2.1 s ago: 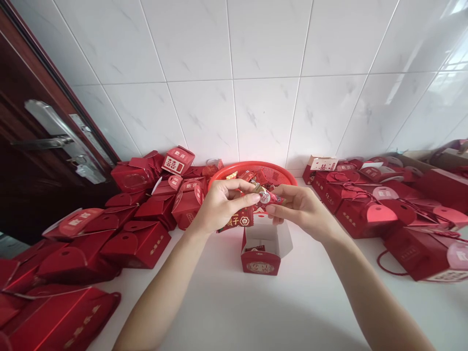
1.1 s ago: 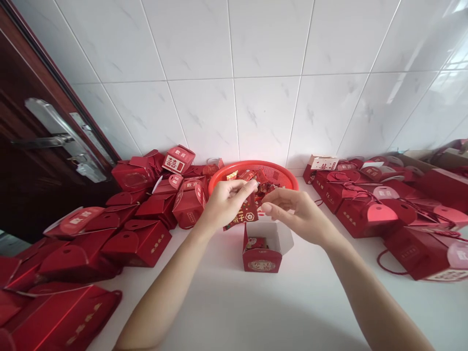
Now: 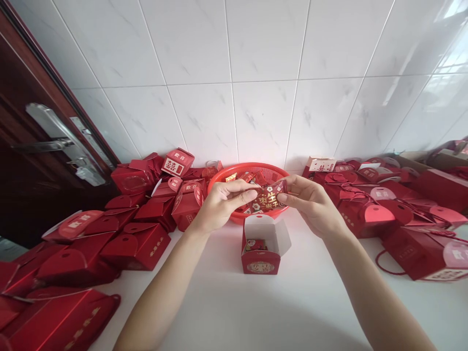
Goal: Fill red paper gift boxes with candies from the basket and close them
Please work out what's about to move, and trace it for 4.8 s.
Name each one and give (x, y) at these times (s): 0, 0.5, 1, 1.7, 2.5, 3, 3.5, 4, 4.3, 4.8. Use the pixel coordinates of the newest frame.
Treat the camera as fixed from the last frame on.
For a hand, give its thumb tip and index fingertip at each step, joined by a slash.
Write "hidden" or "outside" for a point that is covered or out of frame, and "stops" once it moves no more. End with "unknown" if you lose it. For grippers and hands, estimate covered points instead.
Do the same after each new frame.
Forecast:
red gift box with round gold emblem: (261, 252) (261, 252) (260, 253) (264, 262) (263, 262) (260, 259) (260, 259) (260, 259) (259, 260) (267, 258)
dark red snack packet with gold lettering: (268, 198) (269, 200) (267, 228) (264, 252) (266, 257) (266, 257) hidden hidden hidden hidden
left hand: (260, 192)/(264, 187) (260, 192)/(266, 190) (247, 231)/(257, 231) (240, 230)/(255, 227) (240, 230)/(254, 228) (250, 234)/(259, 229) (256, 259)/(260, 243) (254, 246)/(247, 246) (257, 251)/(250, 252) (266, 246)/(254, 249)
right hand: (277, 195)/(278, 190) (278, 191)/(284, 195) (274, 217)/(269, 219) (278, 240)/(275, 250) (279, 247)/(276, 255) (286, 252)/(275, 231) (274, 239)/(268, 227) (271, 224)/(277, 227) (271, 240)/(270, 238) (276, 239)/(279, 246)

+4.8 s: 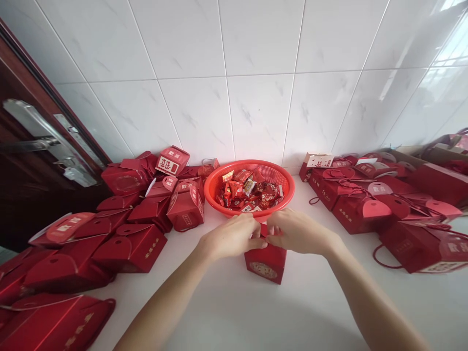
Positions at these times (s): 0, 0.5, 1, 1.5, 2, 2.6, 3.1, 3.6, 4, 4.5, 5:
red gift box with round gold emblem: (265, 257) (271, 257) (276, 255) (279, 256) (281, 251) (296, 238) (455, 192) outside outside outside hidden
left hand: (265, 245)/(252, 248) (260, 248)/(258, 244) (271, 269)/(273, 236) (272, 269)/(274, 239) (278, 268)/(278, 228) (282, 252)/(280, 202) (275, 245)/(278, 219) (272, 246)/(276, 226) (267, 235)/(269, 217) (261, 225)/(265, 212) (183, 183)/(186, 179)
right hand: (274, 237)/(277, 244) (277, 242)/(283, 243) (284, 243)/(286, 241) (281, 244)/(278, 246) (288, 237)/(287, 239) (309, 225)/(309, 227) outside outside outside outside/(462, 220) (309, 239)/(301, 243)

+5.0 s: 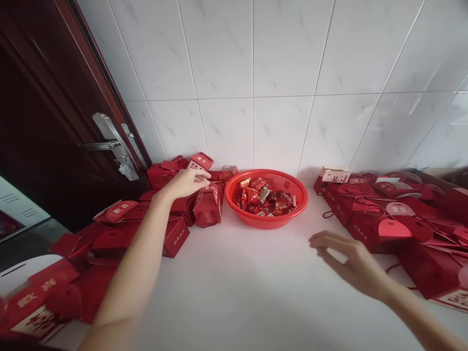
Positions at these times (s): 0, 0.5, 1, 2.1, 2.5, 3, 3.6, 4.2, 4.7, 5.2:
red gift box with rope handles and cream label: (208, 206) (209, 206) (251, 255) (269, 254) (270, 264) (267, 263) (268, 254) stops
left hand: (211, 183)/(212, 180) (194, 198)/(201, 190) (245, 216)/(251, 225) (258, 220)/(263, 232) (264, 241)/(253, 242) (240, 269)/(245, 241) (250, 252)/(242, 235) (257, 205)/(257, 208) (268, 219)/(267, 216) (274, 204)/(272, 201)
right hand: (320, 245)/(312, 249) (288, 264)/(279, 266) (293, 244)/(286, 242) (287, 246)/(289, 249) (291, 266)/(294, 246) (287, 271)/(291, 250) (285, 244)/(290, 229) (294, 209)/(291, 212) (280, 211)/(285, 223) (281, 211)/(284, 219)

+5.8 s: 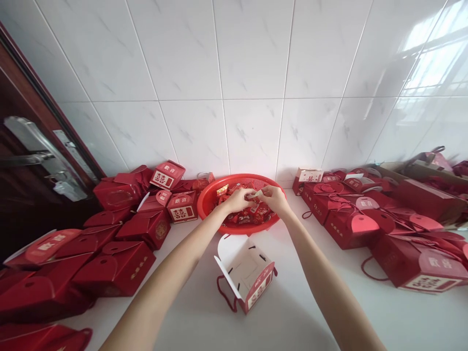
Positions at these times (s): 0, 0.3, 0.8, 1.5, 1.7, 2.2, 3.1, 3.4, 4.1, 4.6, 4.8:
bunch of red and white wrapped candies: (255, 195) (256, 194) (256, 191) (261, 186) (261, 188) (260, 190) (274, 194) stops
left hand: (261, 206)/(261, 199) (262, 196)/(263, 195) (262, 193)/(261, 193) (257, 189)/(257, 179) (257, 191)/(258, 181) (256, 187)/(257, 182) (255, 224)/(259, 217) (254, 224)/(249, 223) (253, 221)/(252, 216) (251, 211)/(249, 207) (250, 212)/(247, 210)
right hand: (257, 196)/(260, 194) (257, 191)/(260, 193) (259, 191)/(263, 192) (263, 187)/(265, 183) (263, 189)/(265, 185) (257, 196)/(259, 190) (272, 184)/(278, 187) stops

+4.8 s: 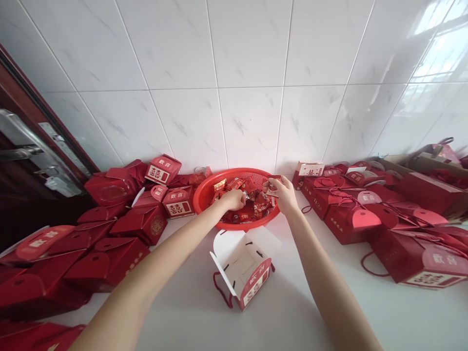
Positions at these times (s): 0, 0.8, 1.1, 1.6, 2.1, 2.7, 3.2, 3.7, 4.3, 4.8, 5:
left hand: (248, 207)/(245, 205) (249, 214)/(250, 209) (257, 189)/(256, 181) (260, 190)/(257, 180) (260, 188)/(256, 182) (232, 218)/(239, 214) (236, 213)/(233, 207) (247, 176)/(246, 178) (255, 189)/(248, 183) (247, 211)/(247, 208) (239, 226)/(243, 221)
right hand: (268, 177)/(273, 180) (268, 178)/(271, 180) (267, 177)/(270, 180) (257, 182)/(264, 181) (257, 182)/(261, 182) (263, 176)/(267, 179) (263, 176)/(265, 179) (259, 177)/(263, 180) (256, 180)/(259, 180) (259, 178)/(265, 180) (261, 177)/(268, 179)

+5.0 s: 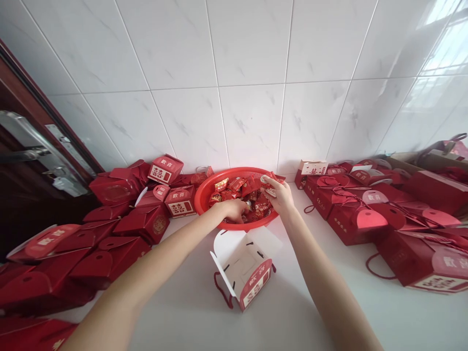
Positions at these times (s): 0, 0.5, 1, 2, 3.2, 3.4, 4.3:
left hand: (240, 226)/(244, 220) (243, 221)/(244, 221) (229, 211)/(226, 197) (230, 200)/(227, 201) (232, 221)/(240, 215) (238, 207)/(243, 202) (249, 201)/(253, 198)

